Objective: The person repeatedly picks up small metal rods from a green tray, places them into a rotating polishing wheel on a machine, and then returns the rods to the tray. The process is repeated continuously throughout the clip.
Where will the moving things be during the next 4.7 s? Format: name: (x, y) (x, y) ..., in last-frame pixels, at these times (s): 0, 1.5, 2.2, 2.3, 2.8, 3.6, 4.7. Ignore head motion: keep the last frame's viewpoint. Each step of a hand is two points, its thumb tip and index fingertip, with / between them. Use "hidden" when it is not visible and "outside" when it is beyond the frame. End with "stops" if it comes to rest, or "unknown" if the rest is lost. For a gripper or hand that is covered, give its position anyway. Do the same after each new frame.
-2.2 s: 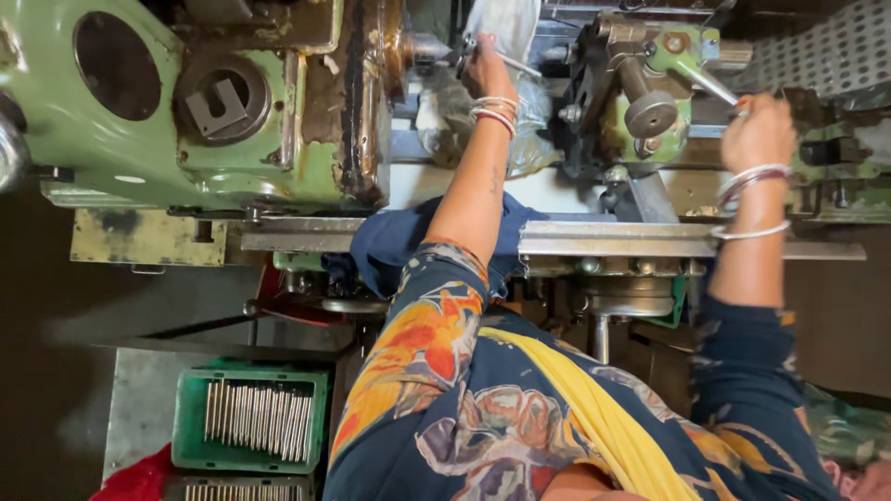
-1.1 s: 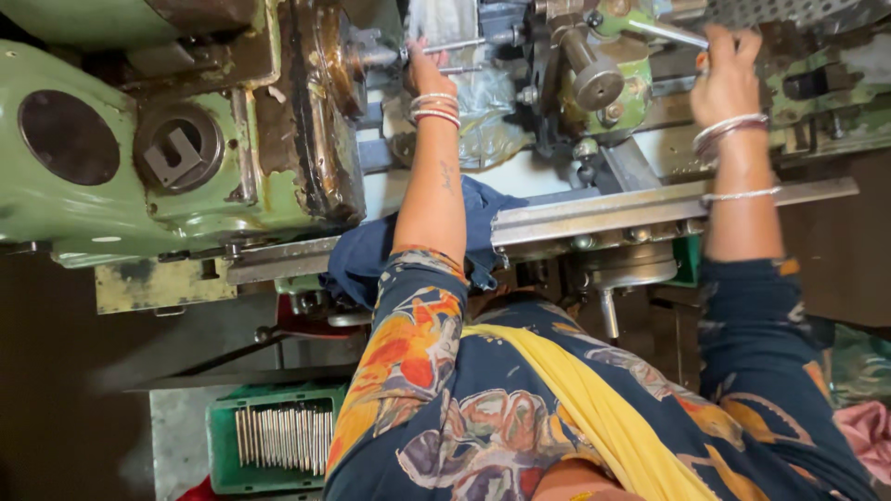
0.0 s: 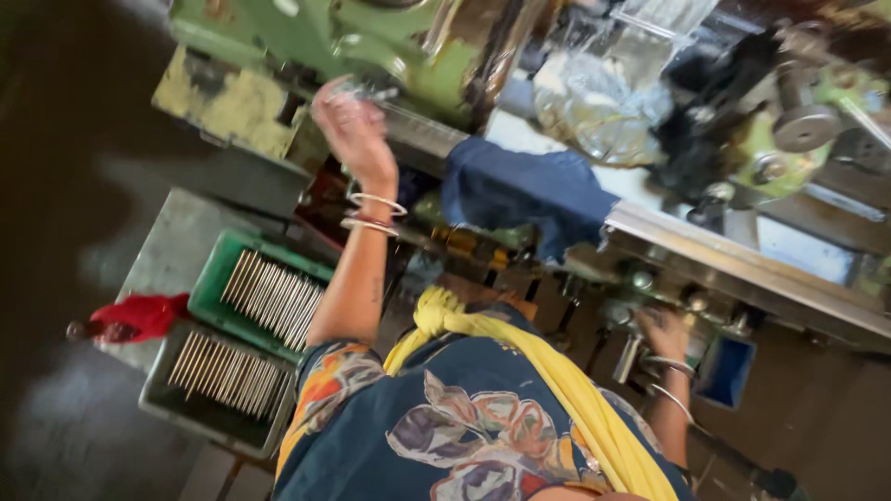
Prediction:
small steel rod: hidden (436, 252) (311, 315) hidden hidden hidden hidden
small steel rod: hidden hidden hidden hidden (291, 379) (422, 247) hidden
metal driving dog clamp: (356, 92) (444, 240) (526, 242) (527, 236) (513, 231) (439, 229) (450, 229)
left hand: (361, 104)/(351, 92) (443, 254)/(434, 250) (315, 311)/(313, 298) (287, 334)/(282, 320) (301, 385)/(298, 375) (423, 247)/(421, 223) (447, 236)/(442, 230)
right hand: (639, 308)/(643, 300) (473, 231)/(474, 239) (537, 250)/(535, 261) (539, 246)/(536, 257) (527, 240)/(525, 251) (460, 238)/(455, 249) (469, 225)/(462, 237)

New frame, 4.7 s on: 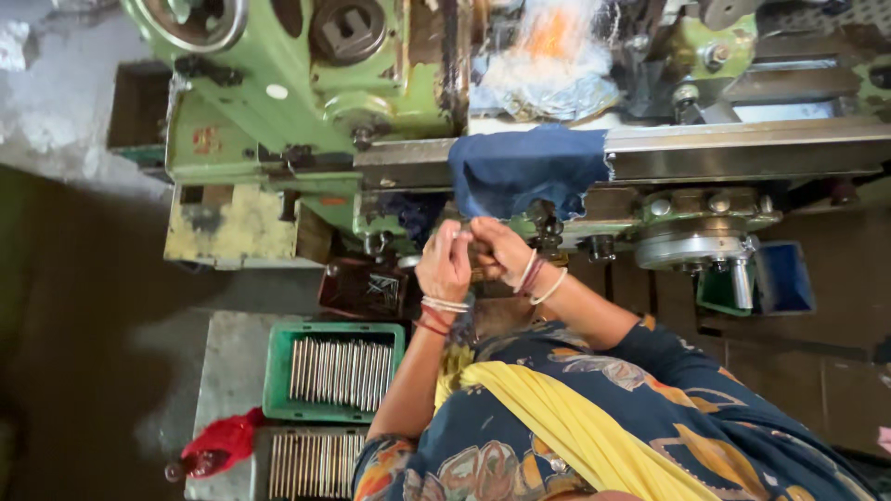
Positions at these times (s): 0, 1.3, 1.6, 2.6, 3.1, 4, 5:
tailstock lever with black knob: hidden outside outside (774, 6) (774, 7) (777, 3) (785, 3)
metal driving dog clamp: (464, 234) (427, 244) (480, 193) (555, 1) outside outside (536, 14)
small metal clamp key: hidden (569, 237) (664, 153) hidden hidden hidden hidden
left hand: (464, 238)/(458, 235) (444, 221)/(427, 246) (511, 157)/(482, 176) outside/(553, 1) outside outside outside/(542, 15)
right hand: (478, 226)/(477, 240) (560, 244)/(559, 247) (649, 162)/(647, 162) (815, 16)/(814, 9) (815, 18)/(814, 13) (818, 12)/(817, 8) (826, 19)/(821, 14)

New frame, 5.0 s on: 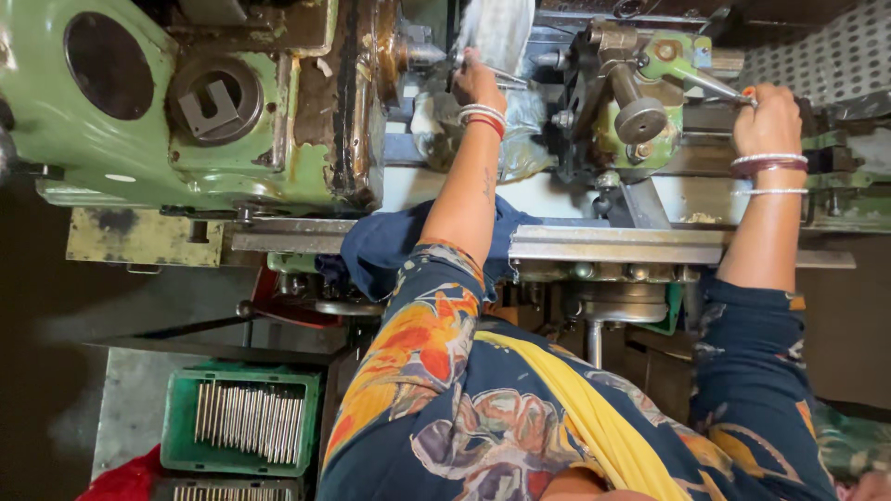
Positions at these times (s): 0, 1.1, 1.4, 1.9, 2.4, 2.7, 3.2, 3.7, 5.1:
small steel rod: (501, 74) hidden hidden hidden hidden (298, 374) (297, 383) (334, 360) hidden
metal driving dog clamp: hidden hidden hidden (191, 249) (400, 299) (407, 331) (400, 334) (398, 288) (436, 256)
left hand: (464, 30)/(472, 54) (486, 31)/(481, 43) (544, 84)/(531, 72) (216, 238)/(206, 233) (410, 302)/(389, 291) (406, 324)/(393, 306) (407, 334)/(398, 319) (399, 316)/(381, 310) (262, 473)/(251, 467)
right hand: (748, 103)/(745, 95) outside (709, 246)/(719, 240) (565, 312)/(565, 308) (422, 281)/(425, 291) (422, 320)/(428, 327) (416, 317)/(422, 327) (432, 271)/(437, 276) (461, 252)/(466, 261)

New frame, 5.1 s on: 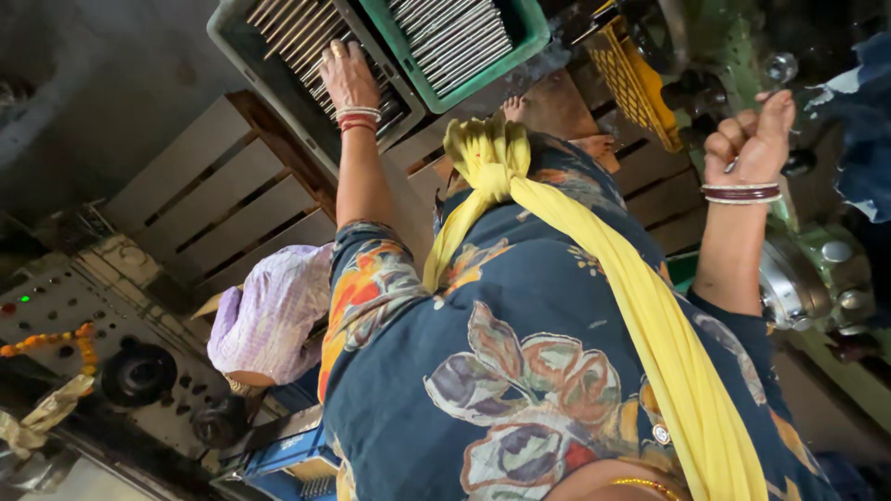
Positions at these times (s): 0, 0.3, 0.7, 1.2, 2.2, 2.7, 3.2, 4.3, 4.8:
small steel rod: hidden (340, 68) (526, 13) (674, 76) (642, 83) (582, 80) hidden outside outside
metal driving dog clamp: (780, 67) (752, 84) (720, 59) (716, 40) (650, 128) (622, 166) (829, 82) outside outside
small metal clamp key: (732, 164) (710, 173) (690, 152) (675, 150) hidden hidden (854, 265) hidden hidden
left hand: (351, 47)/(347, 28) (347, 57)/(336, 35) outside (702, 68)/(729, 29) (686, 179)/(697, 159) (626, 161)/(651, 157) outside outside outside
right hand: (789, 95)/(767, 107) (762, 108)/(739, 118) (729, 83)/(708, 94) (719, 69)/(703, 79) (660, 167)/(654, 195) (701, 166)/(688, 177) (842, 243)/(836, 238) outside outside

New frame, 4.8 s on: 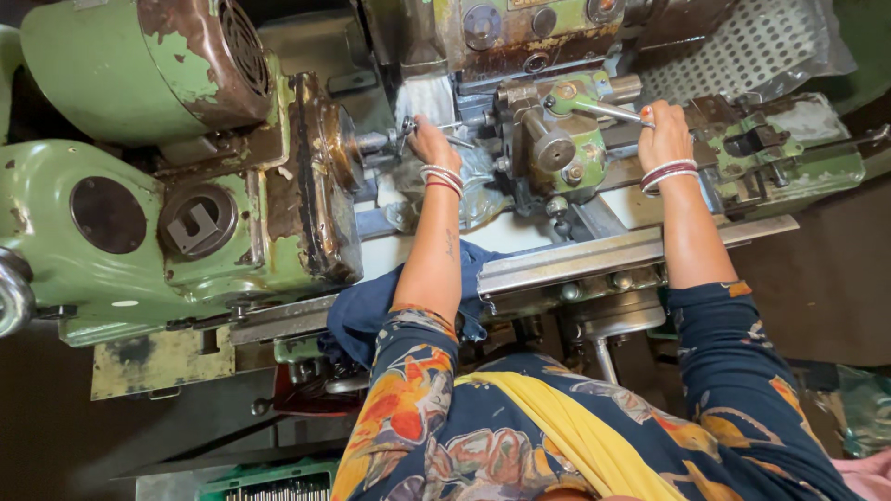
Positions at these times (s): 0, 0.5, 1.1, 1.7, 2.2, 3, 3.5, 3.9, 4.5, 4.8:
tailstock lever with black knob: (608, 111) (615, 110) (619, 103) (632, 99) (619, 115) (630, 104) (630, 104) hidden hidden hidden
small steel rod: (448, 127) (445, 126) (458, 131) (455, 149) (449, 145) hidden hidden hidden hidden hidden
small steel rod: (454, 141) (458, 140) (453, 136) (449, 132) (445, 126) (436, 124) hidden hidden hidden hidden
metal driving dog clamp: (394, 141) (394, 141) (409, 133) hidden hidden hidden (351, 207) (346, 381) (403, 369) (384, 366)
left hand: (408, 106)/(414, 118) (409, 102)/(419, 110) (411, 94)/(427, 106) (398, 108)/(418, 108) (390, 103)/(412, 99) (477, 129)/(461, 131) (364, 222)/(335, 209) (351, 372)/(337, 374) (408, 368)/(390, 358) (396, 358)/(365, 355)
right hand: (647, 109)/(646, 107) (655, 100)/(652, 101) (656, 111)/(653, 115) (670, 99)/(664, 103) (656, 129)/(656, 122) (830, 216)/(841, 202) (658, 274)/(658, 269) (488, 330)/(495, 340) (416, 350)/(422, 359) (405, 347)/(412, 358)

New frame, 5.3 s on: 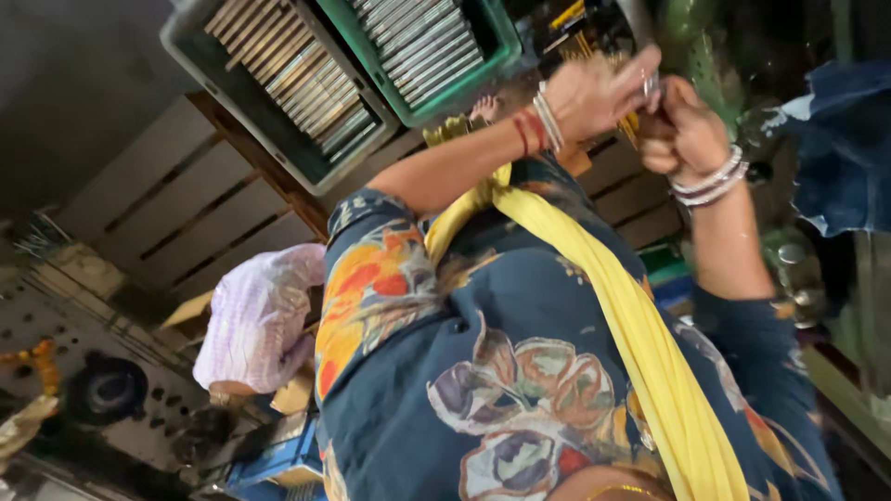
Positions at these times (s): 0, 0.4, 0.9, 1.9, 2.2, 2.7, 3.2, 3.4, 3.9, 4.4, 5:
small steel rod: hidden (670, 38) (449, 74) hidden hidden hidden hidden hidden hidden hidden hidden
small steel rod: hidden hidden hidden (352, 125) (304, 39) (611, 82) (651, 17) (646, 3) (629, 2) hidden hidden
metal driving dog clamp: (650, 86) (684, 33) (747, 112) (731, 92) (700, 80) (651, 30) (669, 45) (687, 46) (646, 58) outside outside
small metal clamp key: hidden hidden hidden hidden hidden hidden hidden hidden hidden (638, 133) outside
left hand: (649, 96)/(662, 54) (703, 61)/(696, 15) (460, 84)/(466, 61) (371, 119)/(373, 109) (327, 13)/outside (646, 59)/(669, 19) (683, 76)/(715, 44) (713, 64)/(699, 47) (683, 68)/(649, 48) outside outside
right hand: (676, 78)/(662, 99) (727, 38)/(720, 40) (757, 132)/(749, 137) (742, 120)/(725, 127) (707, 101)/(687, 110) (660, 59)/(645, 69) (696, 52)/(662, 73) (690, 59)/(659, 61) (656, 102)/(641, 115) (631, 120)/(625, 121) outside

